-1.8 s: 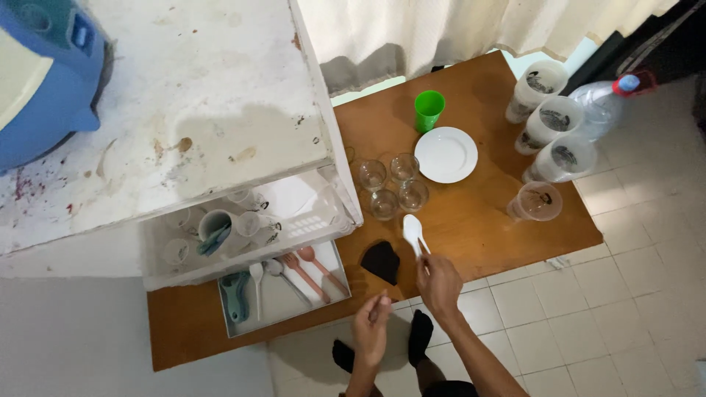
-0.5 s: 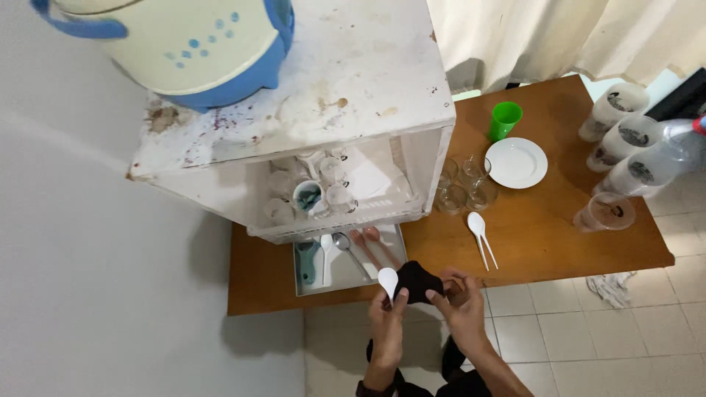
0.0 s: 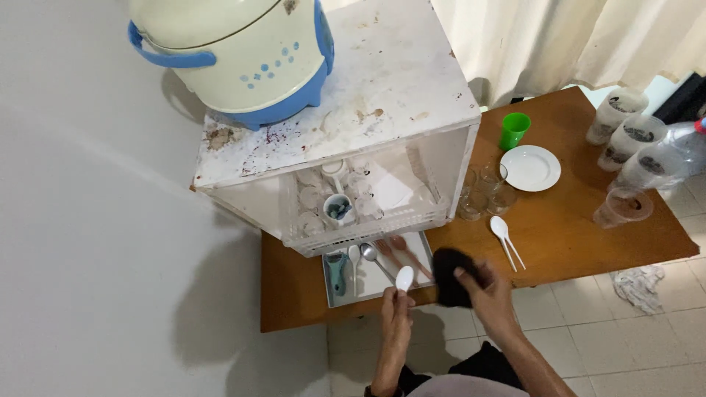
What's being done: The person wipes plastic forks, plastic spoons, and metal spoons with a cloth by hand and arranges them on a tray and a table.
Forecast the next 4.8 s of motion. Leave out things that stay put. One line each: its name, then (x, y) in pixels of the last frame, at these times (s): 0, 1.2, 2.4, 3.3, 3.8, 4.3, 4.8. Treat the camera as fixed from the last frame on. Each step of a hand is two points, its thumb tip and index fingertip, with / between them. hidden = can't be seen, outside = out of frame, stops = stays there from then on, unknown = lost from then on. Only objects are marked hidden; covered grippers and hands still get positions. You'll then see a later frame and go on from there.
white plastic spoon: (403, 285) (428, 303) hidden (476, 262) (437, 268) (395, 290) (416, 300)
black cloth: (455, 277) (417, 291) (430, 291) (442, 263) (445, 303) (449, 325) (447, 293)
left hand: (401, 290)/(407, 291) (423, 311)/(425, 314) (422, 308)/(422, 306) (436, 306)/(441, 305) (414, 287)/(421, 278) (383, 272)/(397, 276) (435, 306)/(439, 308)
right hand: (460, 274)/(461, 275) (444, 310)/(429, 290) (442, 299)/(433, 288) (471, 266)/(463, 258) (448, 286)/(437, 294) (455, 308)/(454, 308) (452, 292)/(457, 274)

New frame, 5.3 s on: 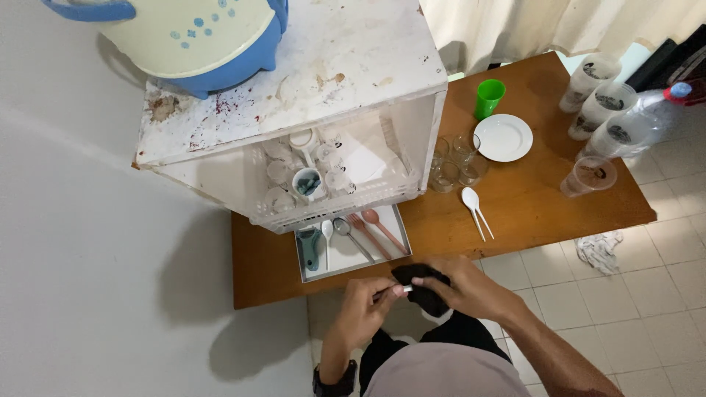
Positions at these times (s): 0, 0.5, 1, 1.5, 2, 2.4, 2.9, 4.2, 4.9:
white plastic spoon: (408, 289) (410, 277) (419, 271) (440, 241) (414, 258) (378, 264) hidden (409, 252) (356, 278)
black cloth: (425, 286) (427, 266) (433, 254) (419, 258) (419, 287) (419, 315) (432, 267) (419, 291) (429, 220)
left hand: (400, 289)/(402, 292) (403, 280)/(400, 282) (412, 275)/(411, 279) (422, 284)/(429, 288) (409, 266)/(413, 260) (367, 255)/(376, 255) (424, 277)/(421, 275) (404, 258)/(406, 257) (349, 275)/(355, 279)
right hand: (416, 286)/(410, 271) (423, 256)/(426, 263) (444, 255)/(434, 256) (432, 261)/(422, 274) (415, 286)/(407, 277) (418, 313)/(417, 314) (452, 282)/(437, 262) (415, 295)/(409, 289) (412, 243)/(415, 240)

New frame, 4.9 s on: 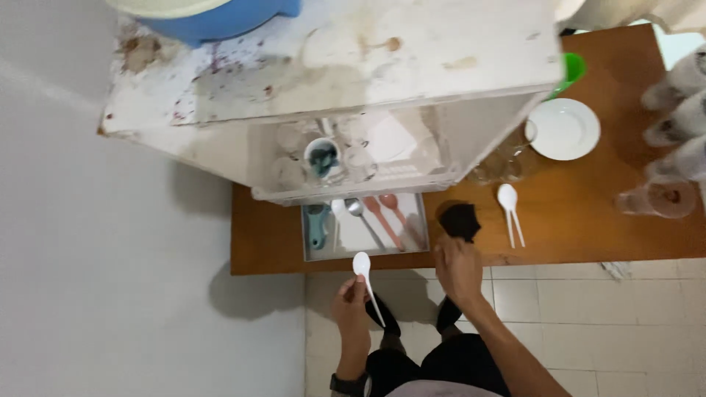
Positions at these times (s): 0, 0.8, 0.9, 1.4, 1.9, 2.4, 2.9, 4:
white plastic spoon: (367, 282) (352, 232) (349, 225) (348, 219) stops
left hand: (359, 278)/(365, 280) (333, 258)/(335, 252) (328, 262)/(330, 256) (312, 272)/(316, 266) (310, 273)/(313, 267) (324, 270)/(328, 264) (409, 275)/(410, 270) (473, 280)/(471, 276)
right hand: (437, 250)/(441, 246) (355, 251)/(362, 254) (349, 242)/(357, 245) (346, 230)/(352, 236) (347, 231)/(355, 233) (354, 238)/(363, 234) (503, 243)/(508, 240) (507, 221)/(515, 223)

